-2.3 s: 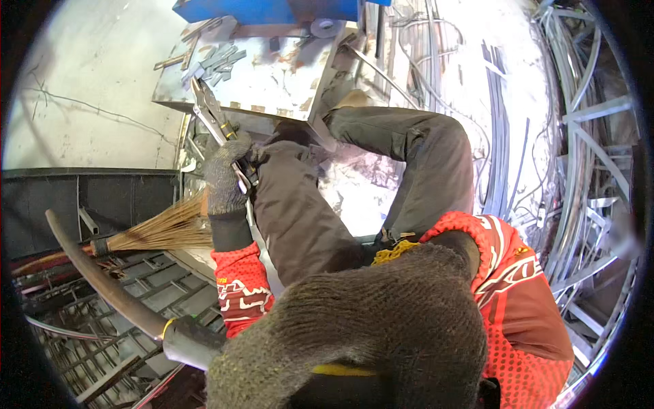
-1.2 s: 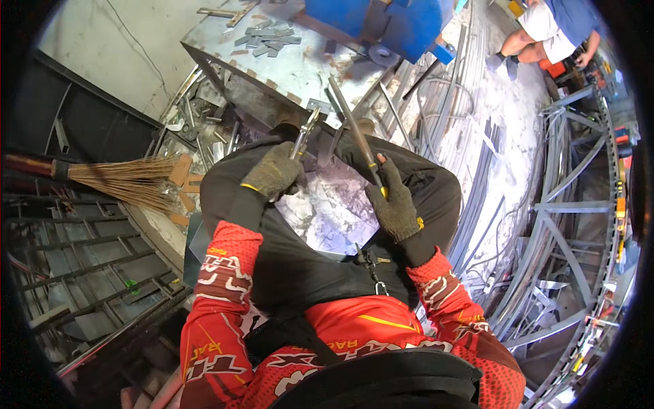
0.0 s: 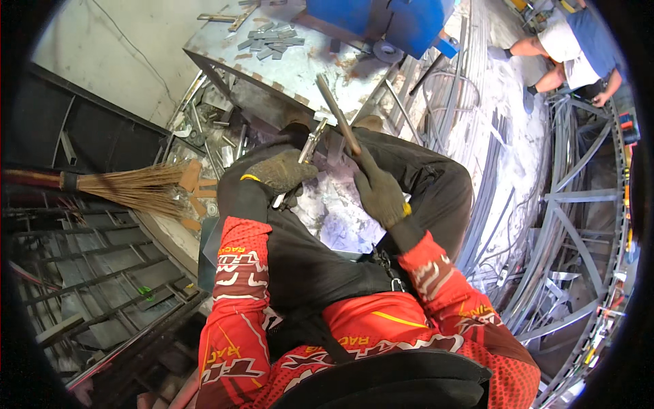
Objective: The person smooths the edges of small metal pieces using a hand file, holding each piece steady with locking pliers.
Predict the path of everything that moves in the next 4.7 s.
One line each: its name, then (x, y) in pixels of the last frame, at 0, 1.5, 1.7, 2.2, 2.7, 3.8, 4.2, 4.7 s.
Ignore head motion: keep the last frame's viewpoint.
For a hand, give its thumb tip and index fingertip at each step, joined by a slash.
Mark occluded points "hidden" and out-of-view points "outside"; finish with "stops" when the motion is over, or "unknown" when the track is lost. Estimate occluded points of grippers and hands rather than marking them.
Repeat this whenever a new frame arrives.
hand file with black and yellow handle: (345, 130) (346, 121) (342, 111) (346, 109) (346, 102) (343, 106) (347, 113) (346, 131)
locking pliers: (309, 149) (316, 149) (316, 146) (319, 144) (321, 145) (323, 144) (317, 147) (316, 147)
left hand: (316, 168)/(305, 177) (328, 173)/(315, 179) (328, 170)/(314, 176) (329, 171)/(320, 174) (328, 171)/(318, 179) (328, 170)/(324, 171) (333, 169)/(319, 176) (332, 172)/(316, 175)
right hand: (359, 171)/(361, 145) (359, 163)/(362, 137) (357, 152)/(358, 127) (357, 153)/(358, 128) (356, 143)/(358, 119) (354, 147)/(356, 121) (364, 154)/(364, 130) (361, 171)/(367, 142)

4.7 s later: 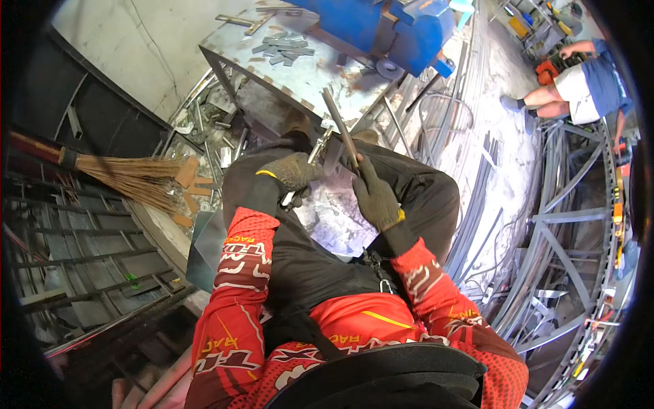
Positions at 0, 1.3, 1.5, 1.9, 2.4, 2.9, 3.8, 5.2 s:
hand file with black and yellow handle: (346, 139) (391, 152) (399, 147) (422, 160) (418, 173) (418, 157) (357, 150) (367, 174)
locking pliers: (317, 151) (283, 134) (252, 161) (248, 152) (248, 161) (304, 153) (310, 154) (312, 164)
small flat metal piece: (330, 125) (305, 102) (268, 127) (261, 120) (260, 126) (332, 140) (337, 141) (340, 155)
left hand: (331, 175)/(315, 178) (284, 163)/(281, 151) (256, 183)/(256, 173) (248, 178)/(245, 177) (256, 180)/(250, 170) (290, 170)/(281, 155) (292, 164)/(289, 160) (288, 173)/(287, 166)
right hand: (357, 177)/(364, 151) (379, 187)/(386, 175) (394, 198)/(405, 180) (412, 197)/(415, 186) (411, 194)/(413, 186) (414, 199)/(420, 186) (377, 190)/(380, 174) (390, 209)/(390, 195)

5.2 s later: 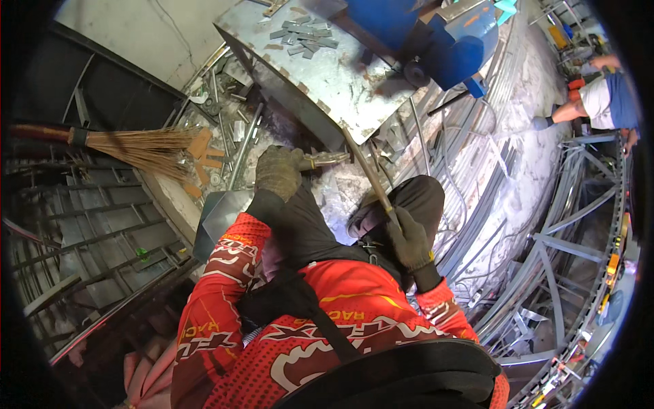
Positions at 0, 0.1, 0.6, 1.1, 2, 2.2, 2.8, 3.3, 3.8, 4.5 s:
hand file with black and yellow handle: (374, 181) (386, 175) (373, 168) (356, 137) (371, 163) (356, 130) (359, 142) (393, 171) (352, 134) (358, 142)
small flat metal piece: (350, 154) (355, 155) (354, 147) (352, 143) (350, 141) (354, 141) (353, 143) (350, 140) (354, 142) (354, 146)
left hand: (297, 167)/(296, 160) (297, 167)/(299, 159) (307, 165)/(304, 159) stops
right hand: (390, 220)/(393, 206) (398, 220)/(403, 205) (392, 212)/(395, 198) (379, 173)/(380, 166) (390, 200)/(389, 191) (375, 170)/(377, 163) (379, 175)/(382, 170) (407, 213)/(405, 209) (381, 168)/(384, 164) (381, 177)/(384, 176)

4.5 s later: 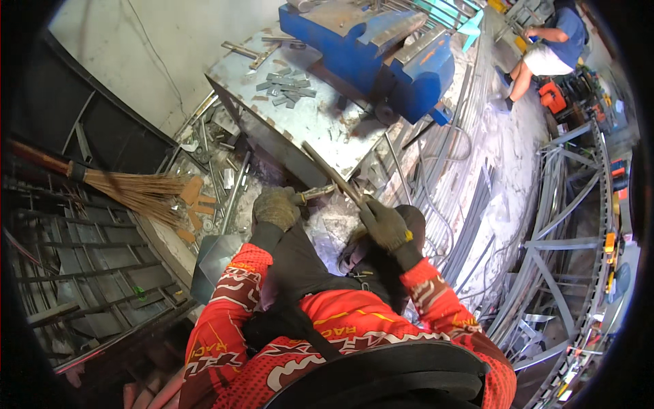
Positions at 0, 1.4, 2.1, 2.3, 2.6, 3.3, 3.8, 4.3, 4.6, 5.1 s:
hand file with black and yellow handle: (339, 180) (341, 182) (359, 191) (342, 184) (334, 175) (345, 192) (332, 166) (323, 165) (344, 206) (361, 162)
locking pliers: (311, 194) (312, 193) (310, 190) (309, 191) (307, 193) (308, 195) (310, 195) (306, 195) (299, 196) (298, 173)
small flat metal piece: (336, 185) (337, 186) (337, 182) (334, 182) (333, 185) (334, 187) (336, 187) (329, 188) (321, 189) (309, 141)
left hand: (295, 202)/(290, 200) (295, 200)/(289, 199) (293, 198)/(288, 197) (292, 201)/(288, 198) (292, 202)/(287, 199) (291, 203)/(288, 200) (292, 204)/(288, 200) (291, 203)/(288, 199) (286, 202)/(280, 199) (309, 200)/(295, 197)
right hand: (363, 210)/(367, 209) (361, 210)/(364, 210) (373, 229)/(373, 229) (357, 219)/(359, 217) (359, 207)/(361, 207) (365, 223)/(368, 226) (351, 194)/(354, 195) (345, 200)/(346, 198) (361, 233)/(361, 231) (361, 207)/(363, 205)

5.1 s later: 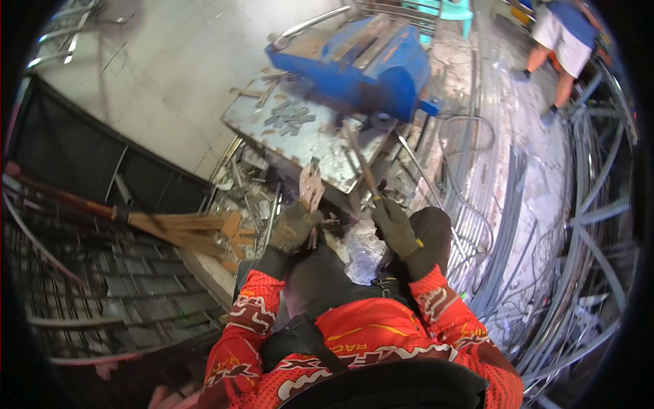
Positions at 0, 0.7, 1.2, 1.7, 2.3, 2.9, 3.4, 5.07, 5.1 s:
hand file with black and yellow handle: (366, 172) (311, 157) (316, 123) (313, 124) (319, 121) (343, 116) (318, 122) (372, 112) (373, 112)
locking pliers: (311, 192) (323, 172) (302, 136) (301, 134) (278, 131) (270, 192) (294, 206) (318, 208) (319, 207)
left hand: (323, 215)/(313, 215) (324, 166)/(331, 169) (318, 141)/(316, 146) (323, 146)/(322, 148) (301, 135)/(300, 138) (278, 220)/(272, 207) (296, 241)/(289, 214) (304, 243)/(309, 211) (305, 243)/(310, 210)
right hand: (373, 214)/(377, 212) (328, 206)/(344, 195) (325, 166)/(331, 164) (323, 164)/(330, 163) (330, 160)/(334, 163) (354, 156)/(360, 153) (345, 147)/(345, 141) (370, 158)/(378, 157) (373, 155)/(379, 153)

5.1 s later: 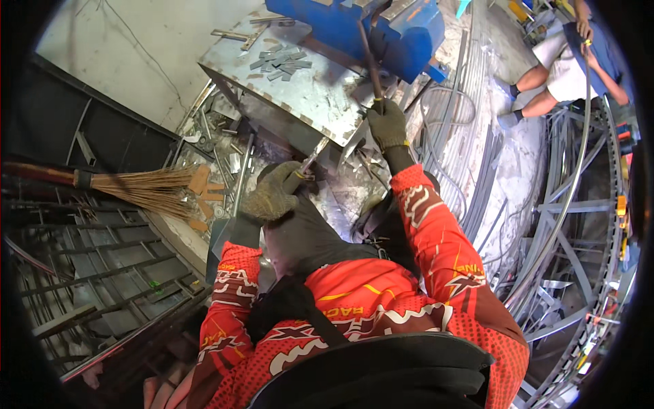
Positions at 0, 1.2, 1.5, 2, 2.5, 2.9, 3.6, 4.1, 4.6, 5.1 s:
hand file with black and yellow handle: (372, 67) (322, 92) (337, 49) (326, 47) (261, 101) (348, 32) (302, 46) (241, 106) (318, 55) (359, 112)
locking pliers: (309, 162) (282, 163) (285, 164) (276, 165) (273, 166) (292, 162) (287, 174) (278, 171) (290, 175) (287, 160)
left hand: (292, 201)/(298, 164) (282, 205)/(277, 170) (284, 204)/(278, 169) (283, 205)/(275, 164) (282, 208)/(270, 164) (278, 213)/(274, 175) (283, 214)/(277, 177) (281, 214)/(276, 175) (285, 213)/(282, 174) (283, 205)/(285, 167)
right hand: (367, 112)/(372, 110) (333, 120)/(336, 115) (353, 91)/(355, 88) (341, 90)/(343, 84) (295, 120)/(297, 116) (327, 77)/(336, 69) (308, 83)/(317, 70) (270, 119)/(276, 111) (339, 80)/(343, 73) (370, 145)/(377, 145)

